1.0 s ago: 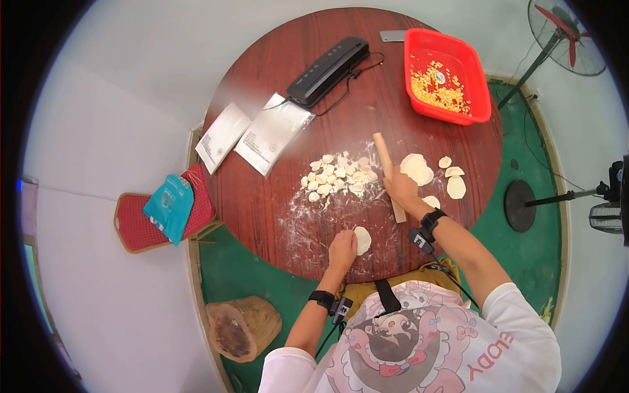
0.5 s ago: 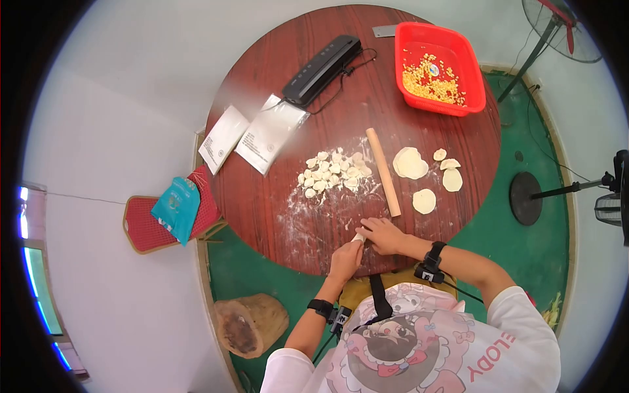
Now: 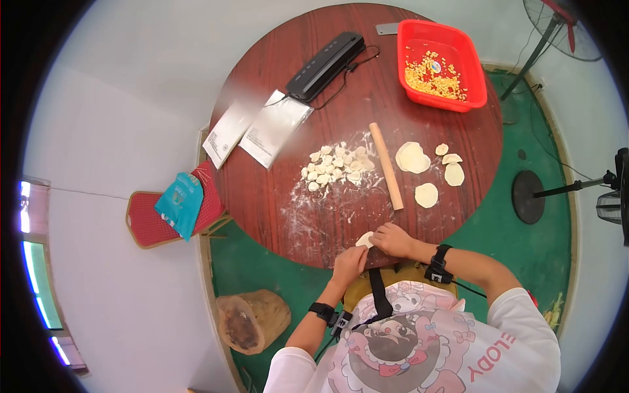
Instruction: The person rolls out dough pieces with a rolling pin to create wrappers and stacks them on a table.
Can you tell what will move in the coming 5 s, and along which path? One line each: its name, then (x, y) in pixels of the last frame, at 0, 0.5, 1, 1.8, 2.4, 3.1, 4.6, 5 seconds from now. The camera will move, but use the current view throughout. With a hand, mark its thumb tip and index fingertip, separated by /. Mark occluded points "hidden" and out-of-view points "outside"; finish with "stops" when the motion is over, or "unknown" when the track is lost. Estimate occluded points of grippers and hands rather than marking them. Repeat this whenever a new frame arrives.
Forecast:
round flat dough wrapper: (366, 241) (372, 251) (373, 255) (429, 230) (445, 196) (430, 195) (422, 180) (413, 180)
left hand: (365, 252)/(365, 247) (340, 240)/(350, 243) (339, 226)/(391, 226) (401, 186)/(451, 185) (439, 184)/(441, 186) (403, 220)/(401, 219) (380, 246)/(380, 243) (389, 246)/(388, 243)
right hand: (378, 246)/(375, 241) (370, 261)/(372, 258) (371, 306)/(365, 293) (444, 220)/(451, 192) (461, 185)/(458, 183) (434, 196)/(435, 198) (428, 171)/(426, 171) (421, 171)/(415, 171)

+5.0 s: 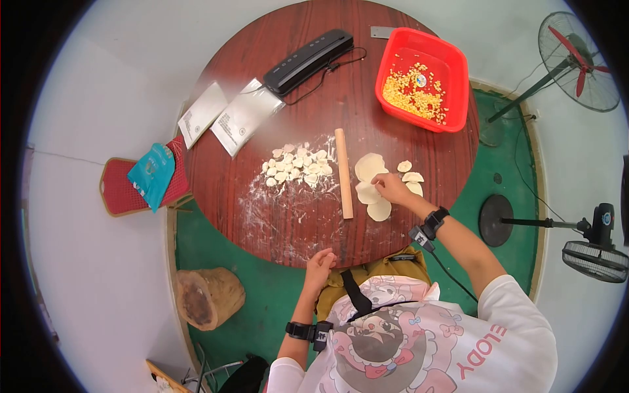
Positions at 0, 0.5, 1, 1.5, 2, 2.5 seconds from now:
wooden rolling pin: (344, 174) (344, 173) (340, 177) (350, 209) (335, 209) (336, 208)
small dough piece: (271, 182) (271, 182) (271, 182) (287, 199) hidden hidden
left hand: (331, 254)/(332, 249) (313, 240)/(313, 236) (273, 190)/(266, 182) (287, 197)/(292, 200) (295, 210)/(300, 226) (307, 219)/(310, 236)
right hand: (377, 186)/(372, 184) (339, 201)/(355, 196) (331, 202)/(343, 204) (345, 239)/(346, 239) (347, 245)/(350, 239) (354, 241)/(357, 233)

